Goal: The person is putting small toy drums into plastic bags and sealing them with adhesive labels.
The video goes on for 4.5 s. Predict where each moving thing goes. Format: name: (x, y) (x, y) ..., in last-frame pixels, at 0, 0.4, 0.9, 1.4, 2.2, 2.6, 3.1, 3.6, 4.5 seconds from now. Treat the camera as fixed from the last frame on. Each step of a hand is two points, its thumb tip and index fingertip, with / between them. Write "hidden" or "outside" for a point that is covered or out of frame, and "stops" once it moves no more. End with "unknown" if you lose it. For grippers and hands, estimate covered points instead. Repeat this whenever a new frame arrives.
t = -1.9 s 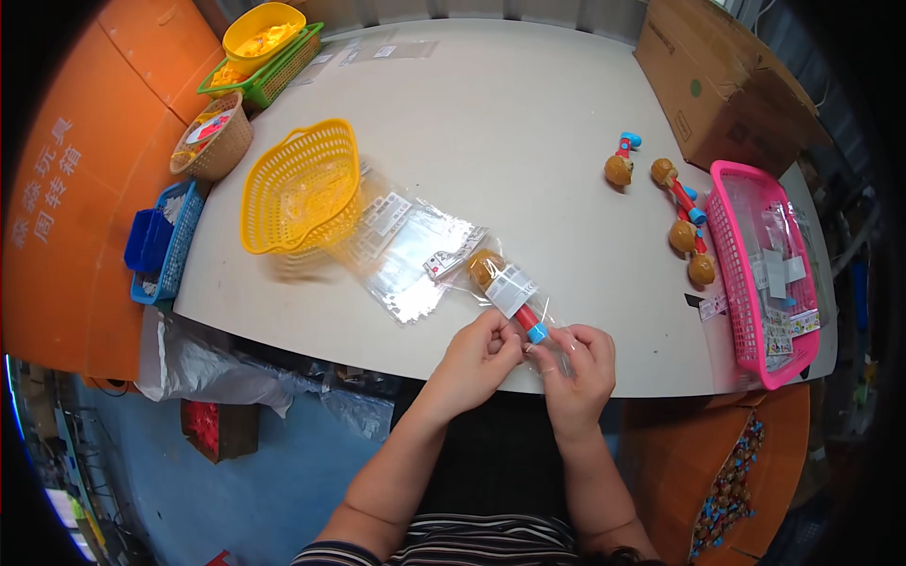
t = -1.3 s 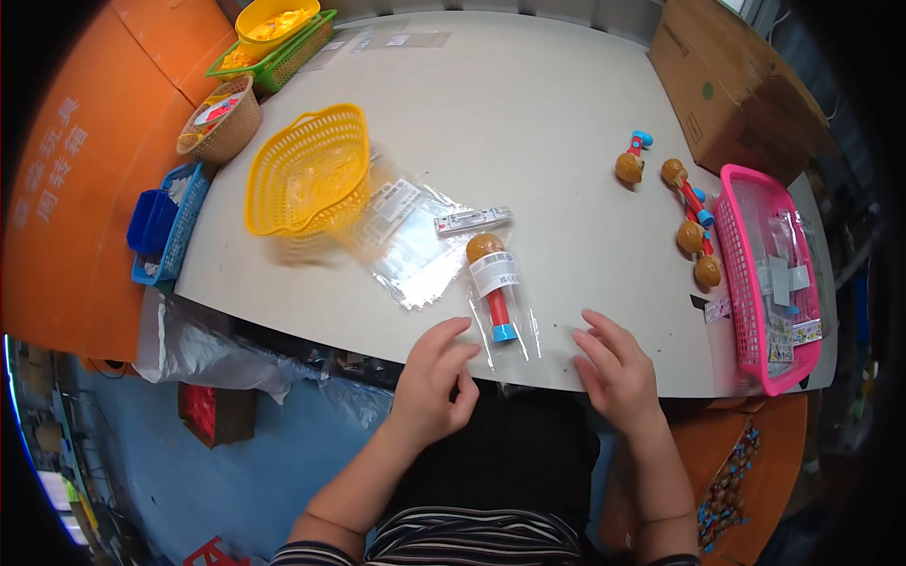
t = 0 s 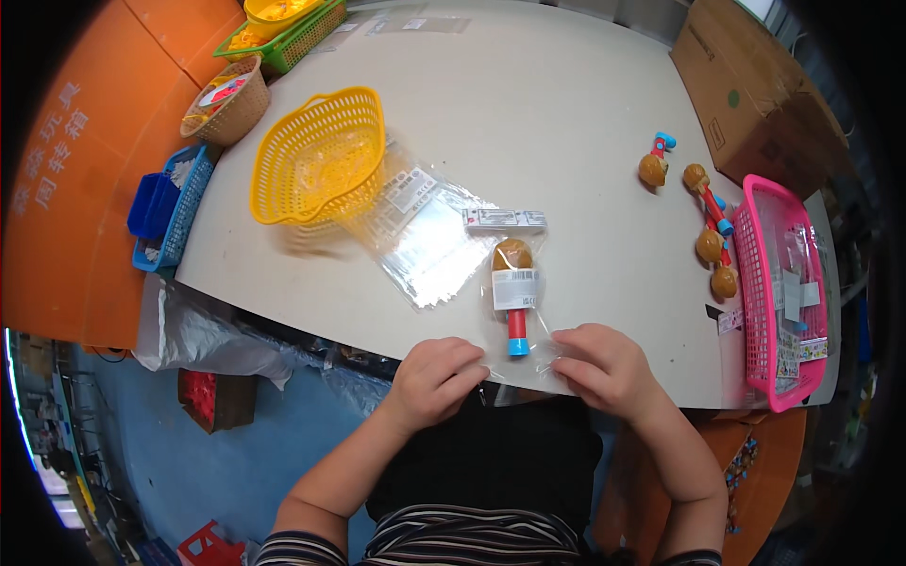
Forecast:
toy with brown head, red handle and blue end: (515, 290) (515, 300) (521, 306) (523, 310) (519, 311) (521, 312) (525, 309) (528, 333) hidden
clear plastic bag with white label: (515, 293) (514, 302) (518, 302) (520, 307) (516, 307) (519, 307) (524, 306) (528, 329) hidden
left hand: (476, 377)/(485, 370) (497, 405)/(499, 383) (491, 380)/(492, 374) (490, 374)/(479, 358) (505, 402)/(493, 355) (499, 395)/(502, 382) (500, 379)/(492, 364) (484, 365)/(473, 346) (322, 359)/(318, 351)
right hand: (565, 371)/(561, 367) (558, 379)/(558, 372) (566, 372)/(558, 372) (561, 373)/(570, 372) (563, 372)/(569, 368) (564, 375)/(568, 368) (559, 368)/(560, 347) (558, 385)/(553, 375) (662, 342)/(660, 337)

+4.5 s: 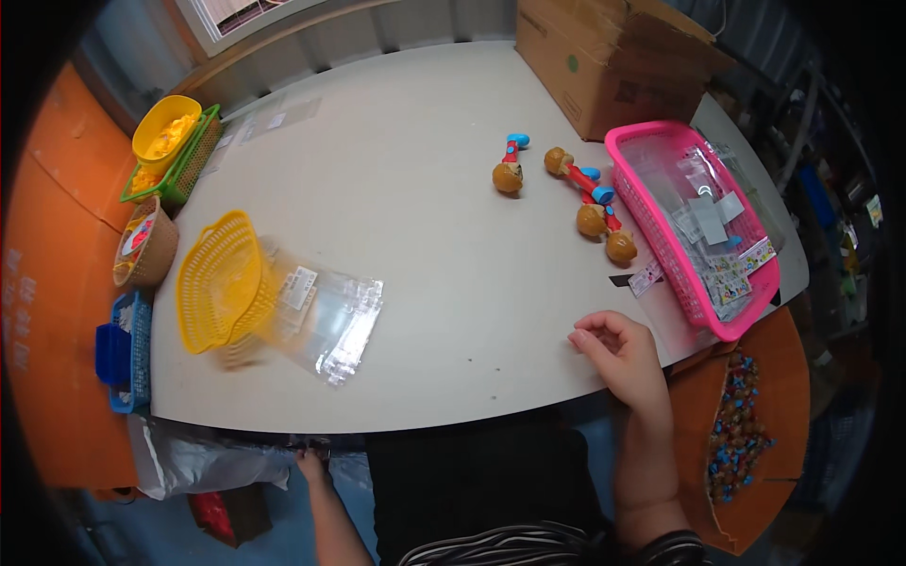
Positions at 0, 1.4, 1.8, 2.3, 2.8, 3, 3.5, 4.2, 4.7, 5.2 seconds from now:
toy with brown head, red handle and blue end: (575, 174) (575, 174) (575, 174) (575, 174) (587, 177) (584, 178) (467, 371) (465, 369) (481, 358) (463, 349)
clear plastic bag with white label: (326, 313) (365, 330) (363, 337) (369, 325) (375, 326) (373, 330) (374, 335) (397, 331) (413, 326) (421, 323)
left hand: (311, 446)/(305, 440) (421, 371)/(411, 356) (432, 369)/(422, 352) (406, 362)/(398, 351) (415, 368)/(407, 359) (412, 367)/(408, 364) (421, 356)/(416, 357) (452, 363)/(444, 357) (476, 358)/(470, 350) (472, 370)/(467, 361)
right hand: (578, 335)/(577, 330) (432, 343)/(430, 354) (424, 346)/(432, 362) (449, 360)/(449, 367) (598, 186)/(604, 179) (593, 198)/(596, 191) (507, 378)/(500, 356) (500, 386)/(493, 363) (501, 376)/(500, 348) (487, 395)/(491, 363)

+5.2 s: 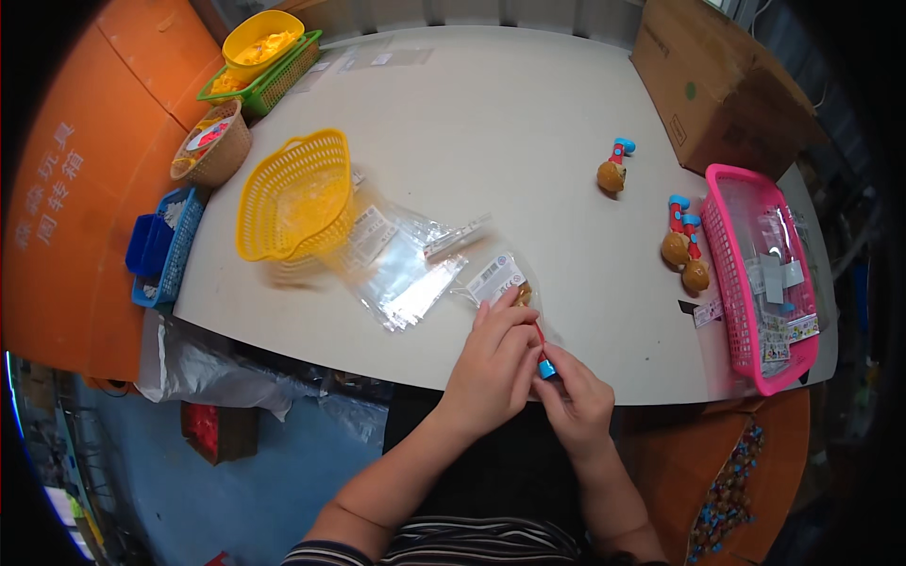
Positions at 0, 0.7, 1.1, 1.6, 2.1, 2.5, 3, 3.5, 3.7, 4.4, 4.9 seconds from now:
toy with brown head, red handle and blue end: (534, 325) (518, 340) (503, 311) (505, 299) (518, 298) (515, 300) (518, 295) (515, 297) (520, 299) (509, 299) (512, 304)
clear plastic bag with white label: (498, 287) (498, 291) (509, 296) (513, 296) (522, 300) (521, 301) (520, 298) (515, 302) (525, 301) (517, 303) (519, 306)
left hand: (531, 349)/(531, 338) (534, 362)/(533, 348) (526, 377)/(526, 356) (539, 383)/(540, 365) (510, 382)/(508, 358) (555, 396)/(555, 383) (554, 391)/(556, 382) (457, 384)/(451, 388) (279, 274)/(291, 277) (483, 380)/(522, 351) (514, 402)/(526, 380)
right hand: (535, 379)/(550, 347) (538, 379)/(552, 346) (538, 377)/(546, 364) (539, 359)/(563, 324) (564, 366)/(564, 355) (568, 369)/(567, 363) (566, 367)/(568, 363) (564, 365)/(569, 366) (569, 368)/(574, 368) (566, 377)/(571, 370) (582, 376)/(581, 350)

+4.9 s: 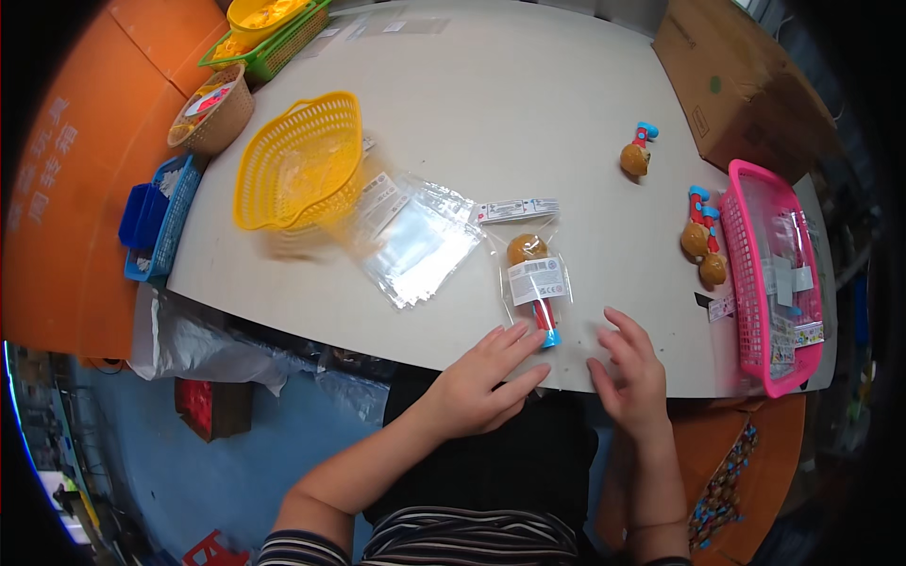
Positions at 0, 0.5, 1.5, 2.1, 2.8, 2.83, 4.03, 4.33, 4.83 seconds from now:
toy with brown head, red handle and blue end: (537, 284) (536, 285) (541, 298) (534, 306) (537, 308) (537, 308) (518, 319) (518, 320) (547, 316)
clear plastic bag with white label: (534, 286) (533, 286) (538, 298) (534, 306) (537, 308) (537, 308) (516, 310) (516, 312) (548, 309)
left hand: (524, 387)/(540, 365) (525, 384)/(542, 360) (508, 390)/(515, 380) (496, 387)/(501, 384) (494, 388)/(499, 384) (493, 387)/(498, 384) (494, 409)/(492, 398) (508, 403)/(494, 381) (479, 388)/(464, 361)
right hand: (594, 363)/(597, 336) (577, 367)/(572, 359) (581, 381)/(585, 371) (576, 391)/(579, 368) (576, 369)/(577, 353) (579, 373)/(582, 350) (557, 385)/(568, 374) (557, 380)/(562, 362) (573, 377)/(565, 374)

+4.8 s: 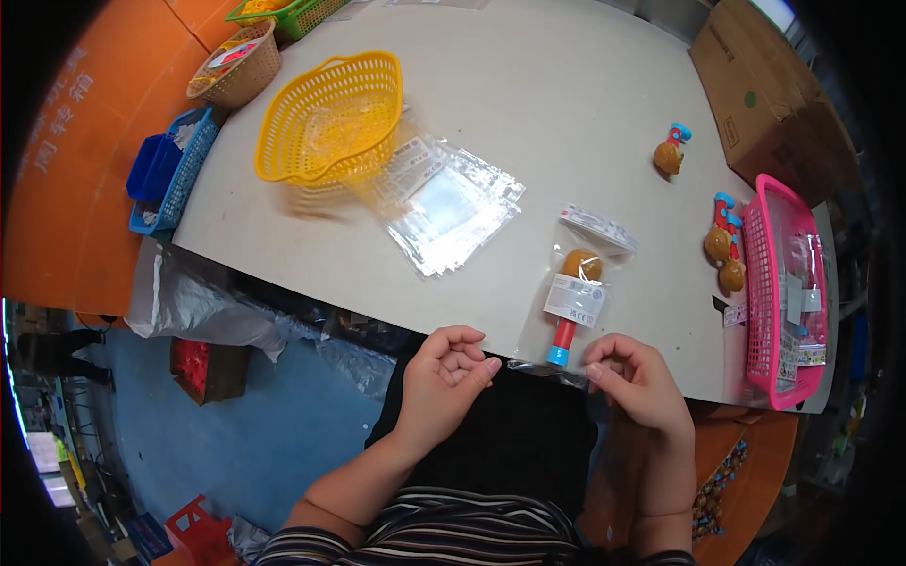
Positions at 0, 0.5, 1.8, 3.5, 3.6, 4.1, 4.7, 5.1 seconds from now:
toy with brown head, red handle and blue end: (572, 301) (581, 310) (596, 317) (587, 324) stops
clear plastic bag with white label: (573, 294) (581, 301) (597, 312) stops
left hand: (497, 368)/(484, 338) (521, 366)/(511, 337) (542, 367)/(529, 360) (589, 403)/(592, 390) (588, 402)/(590, 390) (584, 396)/(586, 385) (589, 403)/(596, 385) (586, 403)/(595, 388)
right hand: (592, 365)/(583, 361) (595, 359)/(586, 367) (606, 407)/(593, 398) (598, 383)/(589, 389) (598, 383)/(589, 389) (597, 381)/(588, 388) stops

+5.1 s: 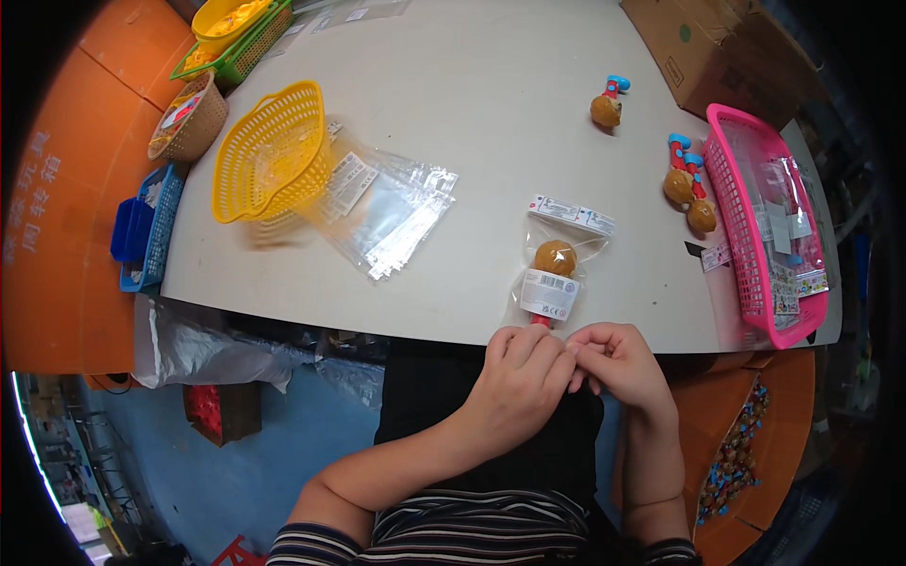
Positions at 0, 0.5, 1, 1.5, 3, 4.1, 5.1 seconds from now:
toy with brown head, red handle and blue end: (548, 293) (562, 261) (559, 264) (544, 265) (541, 265) (555, 291) (549, 297)
clear plastic bag with white label: (552, 280) (561, 261) (556, 263) (544, 268) (539, 280) (554, 296) (546, 300)
left hand: (563, 377)/(569, 360) (565, 412)/(570, 394) (537, 364)/(546, 348) (554, 369)/(570, 348) (579, 293)/(580, 280) (498, 378)/(528, 355) (513, 390)/(527, 371)
right hand: (571, 347)/(563, 356) (579, 316)/(576, 326) (583, 312)/(581, 323) (609, 334)/(629, 299) (553, 395)/(542, 382) (579, 372)/(573, 363) (574, 380)/(574, 371)

